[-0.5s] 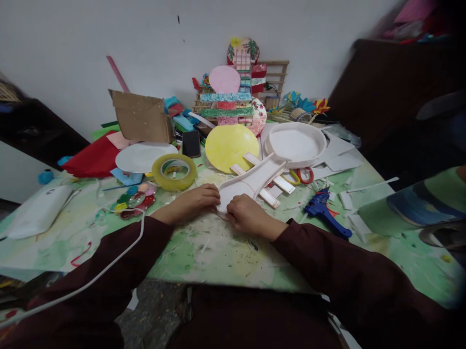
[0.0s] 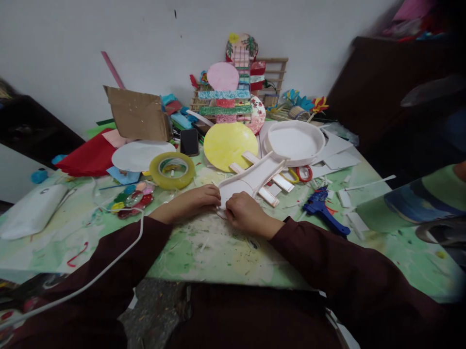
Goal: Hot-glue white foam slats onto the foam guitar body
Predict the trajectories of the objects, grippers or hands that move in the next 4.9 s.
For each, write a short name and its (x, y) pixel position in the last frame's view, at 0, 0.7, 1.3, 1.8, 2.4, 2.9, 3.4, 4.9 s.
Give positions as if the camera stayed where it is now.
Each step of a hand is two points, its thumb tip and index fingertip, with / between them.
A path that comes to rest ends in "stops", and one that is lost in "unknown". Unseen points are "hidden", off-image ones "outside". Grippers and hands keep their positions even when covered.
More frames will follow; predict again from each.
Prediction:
white foam guitar body: (262, 171) (266, 169) (267, 170) (269, 171) (273, 169) (273, 169) (273, 168) (284, 168)
left hand: (218, 209)/(223, 210) (231, 218)/(234, 216) (237, 222)/(237, 222) (240, 223)/(238, 224) (237, 221)/(237, 220) (237, 222)/(237, 220) (241, 226)/(241, 224) (261, 219)/(254, 221)
right hand: (228, 212)/(230, 214) (241, 228)/(245, 221) (249, 221)/(247, 225) (249, 221)/(251, 228) (257, 214)/(259, 212) (253, 217)/(260, 217) (253, 216)/(258, 216) (329, 223)/(327, 211)

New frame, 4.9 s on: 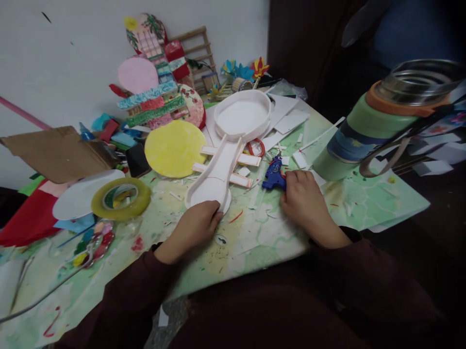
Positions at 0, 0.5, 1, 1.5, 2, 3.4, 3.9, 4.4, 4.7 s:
blue hot glue gun: (275, 177) (260, 176) (258, 172) (257, 172) (257, 176) (254, 178) (255, 177) (276, 180) (274, 183)
left hand: (222, 214)/(217, 218) (229, 211)/(226, 211) (232, 209)/(230, 211) (233, 206)/(232, 209) (234, 211)/(229, 211) (225, 210)/(224, 209) (222, 210)/(222, 209) (218, 209)/(220, 208) (218, 209)/(220, 207)
right hand: (286, 191)/(283, 179) (260, 193)/(262, 189) (256, 187)/(257, 185) (255, 188)/(259, 187) (256, 189)/(259, 188) (254, 191)/(252, 188) (253, 191)/(252, 188) (282, 193)/(282, 184) (244, 180)/(244, 170)

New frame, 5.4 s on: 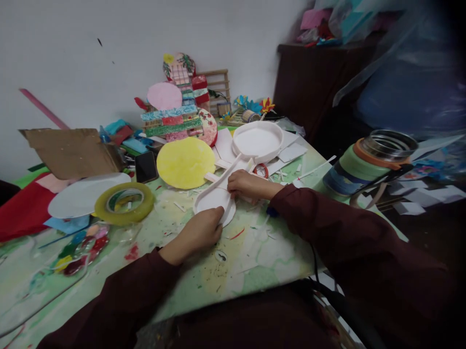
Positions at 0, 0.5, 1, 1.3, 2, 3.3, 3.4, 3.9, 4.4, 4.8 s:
left hand: (220, 226)/(220, 224) (219, 225)/(220, 223) (221, 224)/(220, 222) (228, 205)/(223, 207) (225, 204)/(222, 203) (224, 207)/(224, 210) (225, 208)/(225, 211) (229, 211)/(223, 212) (220, 216)/(220, 215) (217, 216)/(219, 216)

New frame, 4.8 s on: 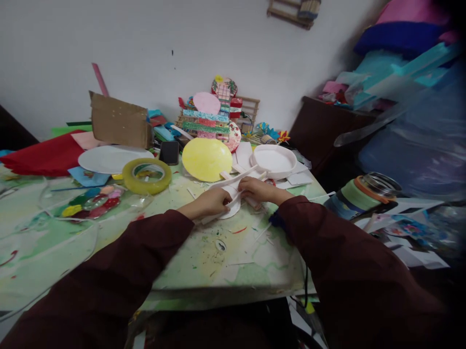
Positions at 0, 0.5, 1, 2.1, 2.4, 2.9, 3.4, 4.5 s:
left hand: (227, 209)/(227, 210) (228, 208)/(227, 209) (228, 208)/(228, 207) (235, 215)/(230, 209) (235, 217)/(236, 208) (214, 215)/(221, 217) (211, 221)/(214, 220) (211, 214)/(216, 214)
right hand: (244, 194)/(240, 195) (234, 202)/(236, 201) (231, 200)/(235, 200) (235, 210)/(235, 206) (235, 211)/(237, 207) stops

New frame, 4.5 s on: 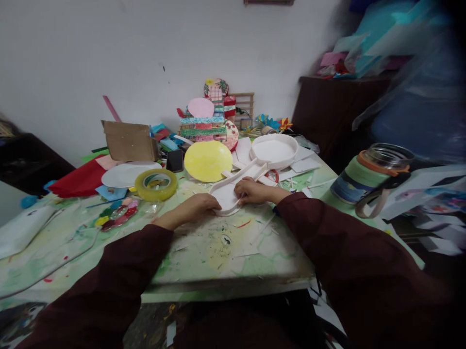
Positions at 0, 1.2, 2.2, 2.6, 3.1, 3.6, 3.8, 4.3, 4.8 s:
white foam guitar body: (251, 173) (251, 172) (250, 172) (252, 172) (249, 160) (232, 151) (233, 151) (263, 156) (259, 156)
blue hot glue gun: (277, 210) (277, 210) (277, 210) (287, 207) (300, 210) (309, 215) (307, 216) (273, 232) (265, 231)
left hand: (215, 212)/(220, 212) (215, 206)/(216, 210) (216, 209)/(216, 209) (226, 211)/(226, 211) (217, 206)/(216, 203) (201, 183)/(199, 172) (203, 185)/(203, 176) (246, 205)/(244, 204) (242, 201)/(242, 201)
right hand: (238, 205)/(242, 201) (238, 205)/(241, 201) (264, 199)/(264, 185) (287, 219)/(294, 214) (308, 225)/(301, 214) (315, 226)/(301, 227) (314, 227)/(298, 226) (274, 247)/(270, 244) (260, 242)/(266, 246)

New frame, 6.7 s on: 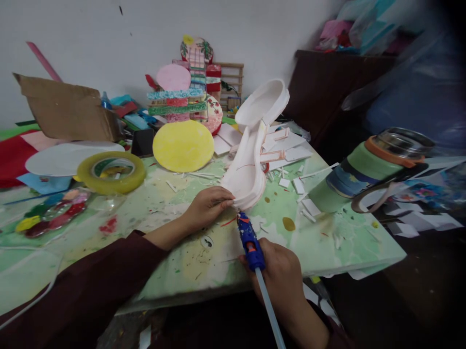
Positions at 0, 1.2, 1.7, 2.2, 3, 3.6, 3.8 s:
white foam guitar body: (251, 143) (248, 145) (249, 146) (251, 148) (254, 150) (268, 165) (270, 165)
blue hot glue gun: (250, 241) (262, 235) (262, 236) (254, 241) (288, 235) (298, 223) (299, 223)
left hand: (234, 202)/(236, 202) (234, 202)/(237, 203) (234, 203)/(237, 204) (234, 204)/(236, 203) (234, 204)/(237, 204) (240, 216)/(240, 219) (239, 214)/(239, 218)
right hand: (246, 251)/(256, 258) (253, 245)/(258, 249) (253, 247)/(260, 252) (244, 250)/(257, 262) (278, 245)/(287, 250) (290, 233)/(297, 237) (290, 232)/(297, 237)

